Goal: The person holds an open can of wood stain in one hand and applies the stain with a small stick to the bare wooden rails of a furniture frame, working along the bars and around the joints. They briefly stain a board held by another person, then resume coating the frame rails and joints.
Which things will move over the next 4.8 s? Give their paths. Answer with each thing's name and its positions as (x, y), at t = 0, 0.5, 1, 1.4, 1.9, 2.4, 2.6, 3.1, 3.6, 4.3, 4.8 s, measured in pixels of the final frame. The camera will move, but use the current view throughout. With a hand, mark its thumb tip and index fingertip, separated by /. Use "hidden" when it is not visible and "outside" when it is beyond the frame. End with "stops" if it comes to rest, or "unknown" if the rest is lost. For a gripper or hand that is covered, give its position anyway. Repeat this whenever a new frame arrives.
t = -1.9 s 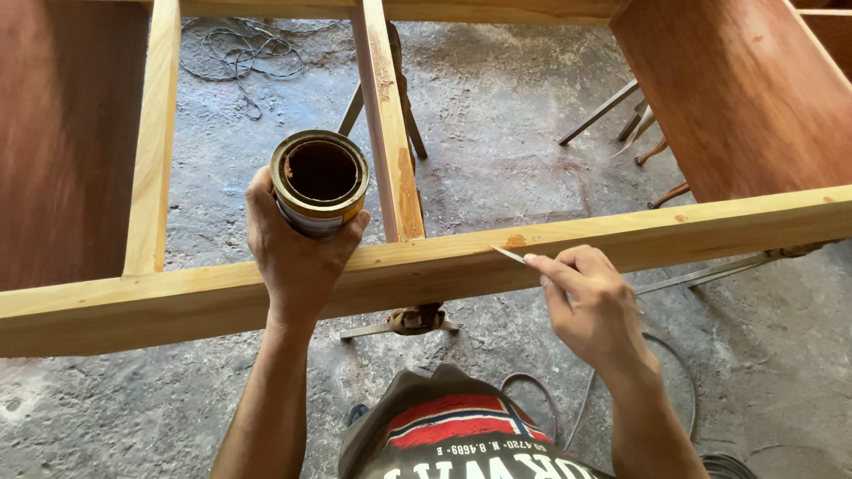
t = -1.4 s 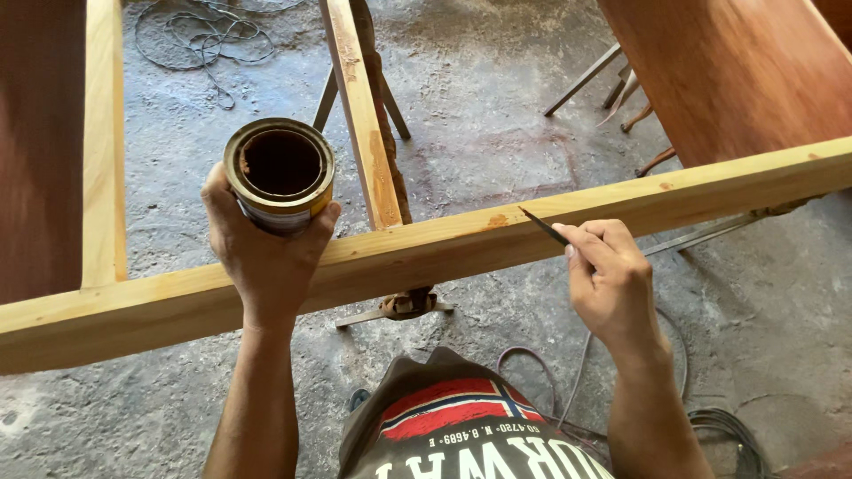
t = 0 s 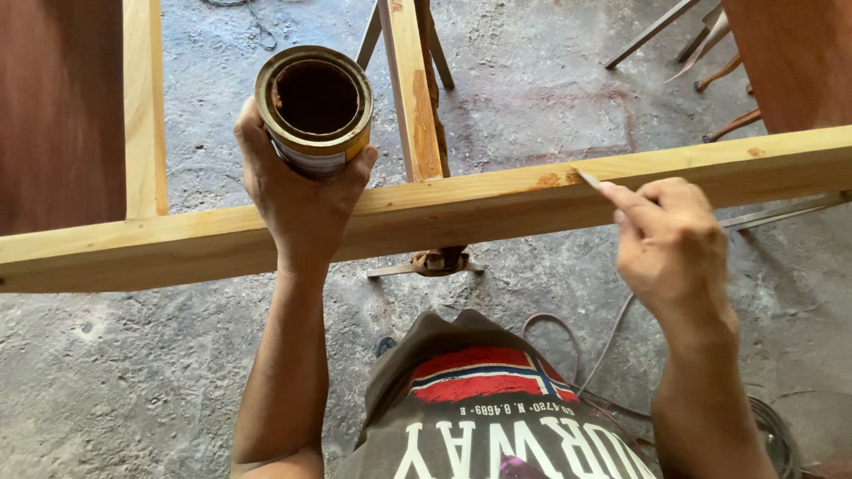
open can of wood stain: (314, 108) (319, 102) (313, 95) (312, 95) (307, 86) (306, 86) (305, 88) (301, 85) (297, 84) (232, 161) (262, 252)
flat pointed metal blade: (636, 209) (531, 209) (535, 194) (506, 205) (469, 219) (471, 207) (477, 208) (463, 211) (466, 226) (560, 252) (613, 158)
left hand: (372, 148)/(280, 104) (366, 141)/(272, 89) (359, 137)/(260, 85) (357, 137)/(260, 84) (357, 127)/(254, 76) (355, 127)/(250, 75) (354, 129)/(249, 78) (351, 130)/(246, 77) (345, 129)/(241, 75) (314, 194)/(194, 160) (335, 267)/(206, 241)
right hand: (622, 215)/(606, 189) (536, 214)/(510, 195) (506, 198)/(466, 181) (483, 201)/(450, 183) (439, 214)/(415, 196) (432, 213)/(406, 192) (438, 212)/(410, 195) (425, 216)/(393, 197) (454, 224)/(416, 202) (544, 252)/(536, 235) (601, 158)/(592, 148)

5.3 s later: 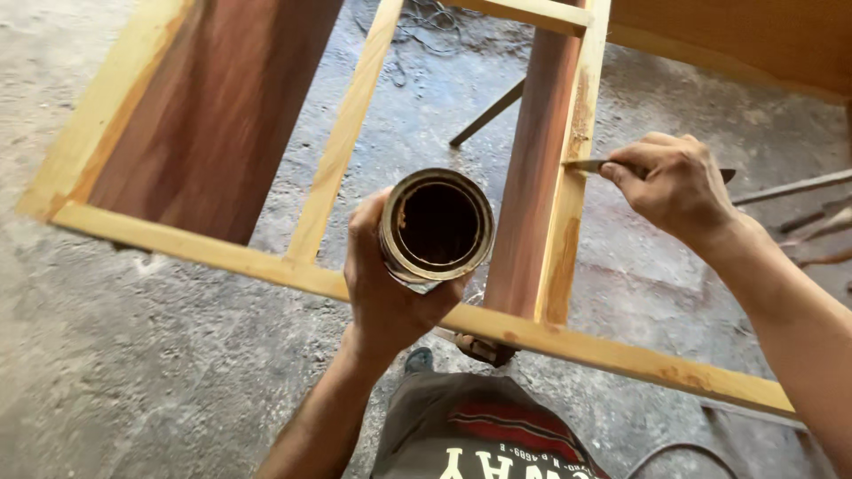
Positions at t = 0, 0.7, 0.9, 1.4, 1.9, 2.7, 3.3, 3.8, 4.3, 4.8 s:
open can of wood stain: (437, 228) (438, 238) (442, 240) (443, 242) (446, 245) (447, 242) (449, 248) (448, 249) (451, 245) (440, 248)
flat pointed metal blade: (647, 170) (656, 124) (659, 111) (649, 132) (673, 99) (684, 95) (649, 163) (653, 137) (659, 117) (745, 335)
left hand: (466, 261)/(390, 195) (464, 273)/(398, 199) (466, 274)/(399, 200) (463, 278)/(402, 198) (463, 281)/(402, 198) (468, 279)/(405, 195) (468, 283)/(406, 197) (461, 284)/(407, 197) (469, 281)/(405, 191) (462, 288)/(383, 187)
right hand: (611, 168)/(612, 160) (623, 133)/(622, 127) (626, 116)/(627, 109) (636, 135)/(631, 132) (634, 114)/(638, 120) (652, 85)/(653, 85) (616, 162)/(610, 143) (622, 133)/(616, 117) (610, 131)/(598, 122) (732, 332)/(732, 307)

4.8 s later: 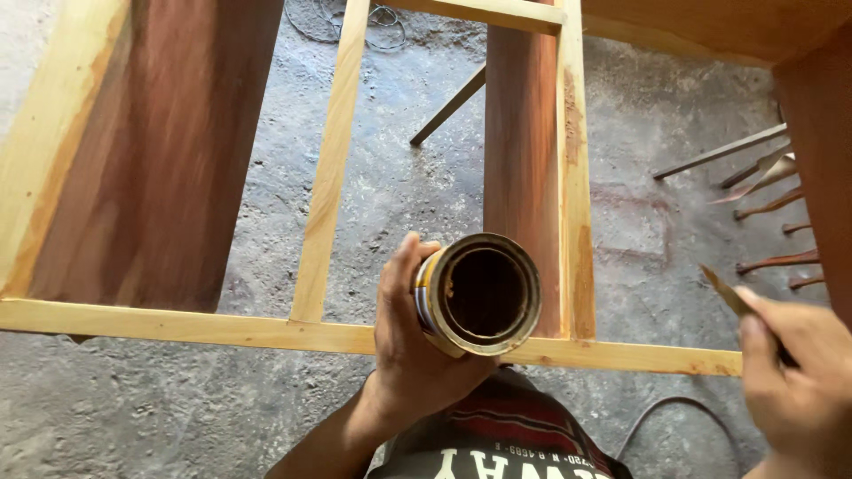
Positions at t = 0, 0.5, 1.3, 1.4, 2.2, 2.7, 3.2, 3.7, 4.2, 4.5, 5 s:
open can of wood stain: (478, 295) (487, 280) (477, 262) (475, 255) stops
flat pointed metal blade: (764, 326) (782, 379) (630, 57) (625, 42) (607, 45) (601, 28) (605, 16) (590, 22) outside outside (639, 2)
left hand: (502, 331)/(410, 241) (509, 324)/(457, 249) (486, 300)/(432, 225) (480, 295)/(427, 219) (496, 285)/(428, 214) stops
right hand: (751, 323)/(748, 300) (782, 386)/(787, 365) (629, 59)/(610, 46) (620, 43)/(604, 30) (608, 46)/(587, 39) (596, 31)/(575, 25) (610, 28)/(587, 20) (587, 30)/(562, 27) (609, 6)/outside outside (603, 5)/(591, 11)

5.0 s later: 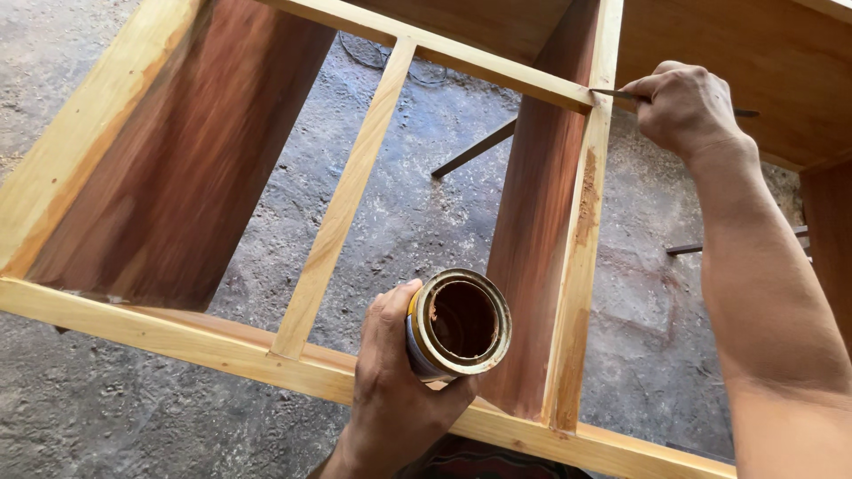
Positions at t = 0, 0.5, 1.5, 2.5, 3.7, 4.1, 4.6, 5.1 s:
open can of wood stain: (458, 325) (457, 325) (460, 326) (461, 336) outside outside outside outside
flat pointed metal blade: (670, 102) (664, 98) (632, 89) (806, 186) outside outside outside outside
small thin wooden stick: hidden hidden hidden (733, 186) outside outside outside (284, 466)
left hand: (473, 365)/(417, 283) (470, 367)/(416, 284) (470, 365)/(420, 283) (464, 372)/(422, 288) outside outside outside outside
right hand: (634, 98)/(623, 101) (636, 97)/(625, 104) (599, 98)/(610, 85) (765, 191)/(773, 200) outside outside outside outside

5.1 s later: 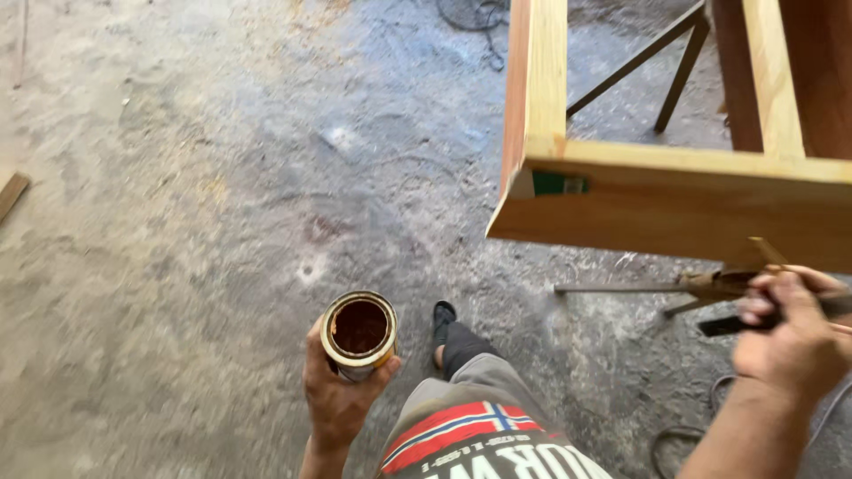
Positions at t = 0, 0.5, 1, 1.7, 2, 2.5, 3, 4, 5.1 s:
open can of wood stain: (359, 334) (355, 110) outside outside outside outside outside (452, 211) (452, 211)
flat pointed metal blade: (776, 315) outside (753, 106) (621, 17) outside (420, 61) (362, 90) (423, 263) (427, 153)
small thin wooden stick: (769, 255) (821, 141) (695, 252) (636, 3) (548, 29) (431, 63) hidden hidden hidden
left hand: (395, 359)/(343, 315) (378, 164)/(343, 114) (367, 5)/outside outside outside outside outside (453, 223)/(482, 232) (437, 124)/(437, 127)
right hand: (777, 274)/(781, 279) (835, 164)/(828, 168) (693, 236)/(692, 251) (628, 6)/(633, 14) outside (423, 58)/(426, 66) (362, 82)/(365, 93) (424, 263)/(440, 265) (434, 138)/(432, 142)

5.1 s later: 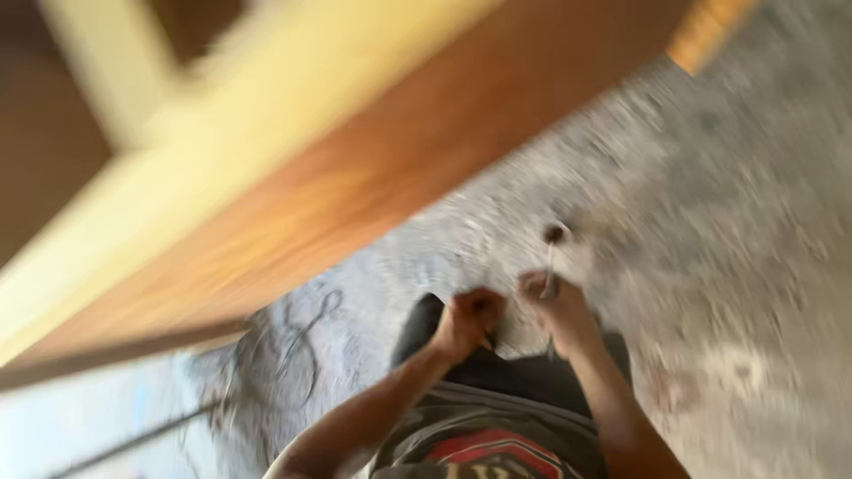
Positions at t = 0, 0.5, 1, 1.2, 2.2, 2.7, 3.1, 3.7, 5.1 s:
flat pointed metal blade: (550, 290) (278, 347) (12, 403) (6, 380) outside outside outside outside outside
small thin wooden stick: hidden (225, 429) (28, 433) (14, 409) outside outside outside outside outside
left hand: (497, 304)/(499, 304) (228, 440)/(234, 435) outside (22, 432)/(27, 426) outside outside outside outside outside
right hand: (524, 294)/(526, 295) (218, 432)/(227, 427) (20, 425)/(16, 422) (7, 398)/(4, 394) outside outside outside outside outside

